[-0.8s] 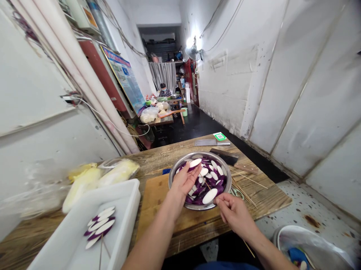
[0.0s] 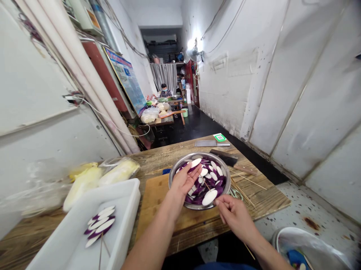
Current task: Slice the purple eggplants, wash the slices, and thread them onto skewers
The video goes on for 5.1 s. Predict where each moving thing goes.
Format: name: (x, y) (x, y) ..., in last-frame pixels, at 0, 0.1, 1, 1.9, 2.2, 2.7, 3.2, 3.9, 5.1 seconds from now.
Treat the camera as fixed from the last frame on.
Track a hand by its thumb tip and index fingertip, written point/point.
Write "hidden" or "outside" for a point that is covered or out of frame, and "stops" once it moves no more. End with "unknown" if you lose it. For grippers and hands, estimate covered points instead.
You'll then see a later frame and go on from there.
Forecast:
bamboo skewer with eggplant: (211, 198) (211, 198) (211, 197) (209, 196) (209, 190) (210, 190) (212, 190) (226, 182) (211, 198)
oval eggplant slice: (195, 163) (196, 163) (197, 165) (198, 165) (206, 171) (206, 171) (210, 177) (226, 171) (208, 187)
left hand: (192, 164)/(193, 162) (192, 165)/(193, 162) (193, 166)/(192, 164) (194, 166)/(194, 165) (201, 171)/(202, 168) (201, 168)/(203, 166) (204, 170)/(207, 170) (203, 177)/(203, 175) (193, 163)/(192, 162)
right hand: (215, 201)/(216, 210) (215, 201)/(217, 211) (215, 198)/(217, 208) (215, 197)/(216, 208) (215, 193)/(216, 202) (217, 194)/(216, 201) (219, 191)/(217, 198) (231, 186)/(230, 193) (217, 200)/(219, 211)

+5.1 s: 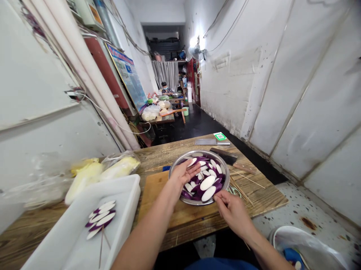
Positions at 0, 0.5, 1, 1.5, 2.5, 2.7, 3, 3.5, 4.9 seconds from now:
bamboo skewer with eggplant: (210, 194) (210, 194) (210, 194) (210, 194) (212, 193) (211, 193) (212, 193) (212, 191) (231, 180)
oval eggplant slice: (208, 183) (208, 183) (208, 182) (208, 183) (210, 181) (210, 181) (211, 181) (211, 180) (231, 170)
oval eggplant slice: (192, 163) (193, 162) (193, 162) (194, 163) (196, 163) (196, 163) (196, 165) (197, 165) (224, 164)
left hand: (193, 161)/(192, 160) (194, 161)/(192, 160) (194, 161)/(193, 160) (195, 160)/(194, 160) (197, 161)/(197, 160) (197, 161)/(197, 160) (198, 162)/(198, 161) (199, 163)/(199, 161) (203, 172)/(202, 170)
right hand: (215, 196)/(217, 206) (216, 195)/(218, 206) (215, 195)/(218, 205) (216, 196)/(219, 205) (218, 195)/(222, 206) (218, 195)/(221, 205) (218, 194)/(220, 204) (218, 193)/(220, 203) (236, 185)/(237, 195)

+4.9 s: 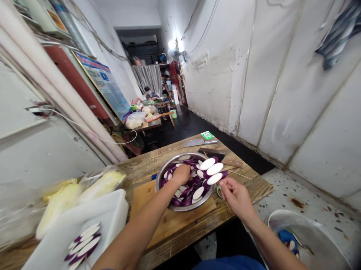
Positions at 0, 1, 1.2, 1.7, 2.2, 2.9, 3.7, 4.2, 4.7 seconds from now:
bamboo skewer with eggplant: (216, 179) (197, 201) (196, 200) (193, 198) (180, 205) (190, 199) stops
oval eggplant slice: (215, 169) (194, 189) (193, 189) (190, 187) (177, 194) (187, 189) stops
oval eggplant slice: (208, 164) (186, 186) (185, 186) (182, 185) (170, 192) (180, 187) stops
small oval eggplant slice: hidden (180, 164) (181, 165) (178, 167) (171, 171) (180, 167) stops
left hand: (191, 175)/(191, 172) (177, 167)/(177, 166) (178, 168)/(178, 166) (175, 167)/(178, 167) (170, 171)/(174, 170) (175, 167)/(178, 168) stops
right hand: (221, 183)/(223, 193) (203, 202)/(208, 212) (201, 201)/(205, 209) (196, 199)/(202, 207) (190, 206)/(191, 212) (194, 200)/(199, 209) stops

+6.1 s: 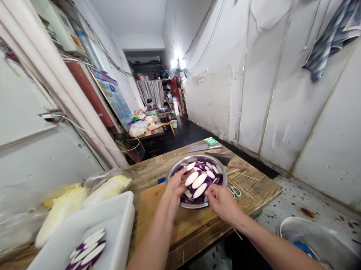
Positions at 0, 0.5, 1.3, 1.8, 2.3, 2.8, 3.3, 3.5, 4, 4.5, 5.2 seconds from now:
bamboo skewer with eggplant: (201, 191) (199, 189) (198, 186) (200, 172) (194, 172) (198, 168) (204, 173) (199, 180) (202, 178) stops
oval eggplant slice: (199, 181) (197, 180) (196, 177) (200, 164) (191, 162) (195, 159) (198, 161) (194, 166) (199, 164) (201, 170) (201, 169)
oval eggplant slice: (192, 178) (190, 177) (188, 176) (194, 160) (185, 160) (188, 156) (192, 156) (184, 165) (189, 162) (191, 161) (194, 165)
small oval eggplant slice: (191, 167) (190, 166) (189, 166) (195, 152) (186, 153) (190, 148) (193, 149) (184, 157) (189, 155) stops
left hand: (188, 168)/(191, 168) (188, 168)/(191, 168) (187, 166)/(191, 167) (188, 164)/(195, 164) (193, 166)/(192, 163) (198, 165)/(199, 164) unknown
right hand: (207, 192)/(210, 200) (205, 189)/(208, 197) (203, 184)/(206, 192) (204, 174)/(206, 184) (199, 178)/(200, 183) (204, 175)/(203, 184) (204, 177)/(207, 186) (202, 182)/(207, 189) (203, 182)/(208, 189) (206, 181)/(208, 190) (207, 181)/(208, 190)

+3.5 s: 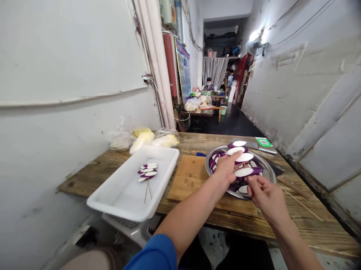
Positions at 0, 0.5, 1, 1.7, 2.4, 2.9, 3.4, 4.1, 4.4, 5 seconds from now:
bamboo skewer with eggplant: (245, 173) (250, 173) (250, 175) (251, 175) (254, 175) (254, 176) (255, 177) (251, 180) stops
oval eggplant slice: (244, 157) (250, 158) (252, 164) (253, 164) (256, 164) (257, 166) (257, 165) (252, 168) stops
oval eggplant slice: (235, 151) (241, 151) (244, 151) (245, 156) (250, 155) (248, 156) (247, 157) (245, 158) stops
small oval eggplant slice: (239, 144) (245, 144) (248, 143) (248, 143) (251, 143) (252, 143) (254, 144) (243, 148) (243, 149) (248, 153)
left hand: (244, 152)/(244, 151) (248, 156)/(248, 155) (243, 147)/(248, 152) (247, 153)/(248, 153) (251, 157)/(251, 151) (254, 154)/(242, 153) unknown
right hand: (249, 176)/(250, 186) (250, 177)/(250, 186) (255, 178)/(251, 187) (255, 179)/(252, 188) (258, 179)/(254, 186) (259, 180)/(253, 186) (260, 180)/(253, 185) (257, 184)/(250, 189) stops

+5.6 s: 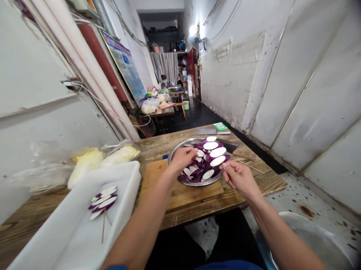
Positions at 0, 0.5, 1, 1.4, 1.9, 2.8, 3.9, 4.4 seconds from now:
bamboo skewer with eggplant: (219, 161) (209, 160) (210, 161) (209, 163) (209, 161) (200, 167) stops
oval eggplant slice: (218, 152) (209, 151) (208, 150) (207, 150) (206, 149) (198, 158) stops
oval eggplant slice: (210, 146) (202, 144) (201, 144) (200, 143) (200, 142) (191, 152) stops
small oval eggplant slice: (211, 139) (204, 137) (202, 137) (202, 136) (201, 135) hidden (195, 144) (195, 143)
left hand: (199, 151)/(199, 154) (211, 155)/(209, 153) (211, 154)/(210, 153) (209, 151)/(209, 153) (215, 158)/(214, 161) unknown
right hand: (223, 163)/(221, 168) (212, 162)/(213, 172) (214, 168)/(216, 181) (213, 167)/(212, 177) (212, 165)/(212, 176) (206, 178)/(206, 178) (205, 168)/(203, 174) (204, 170)/(204, 178)

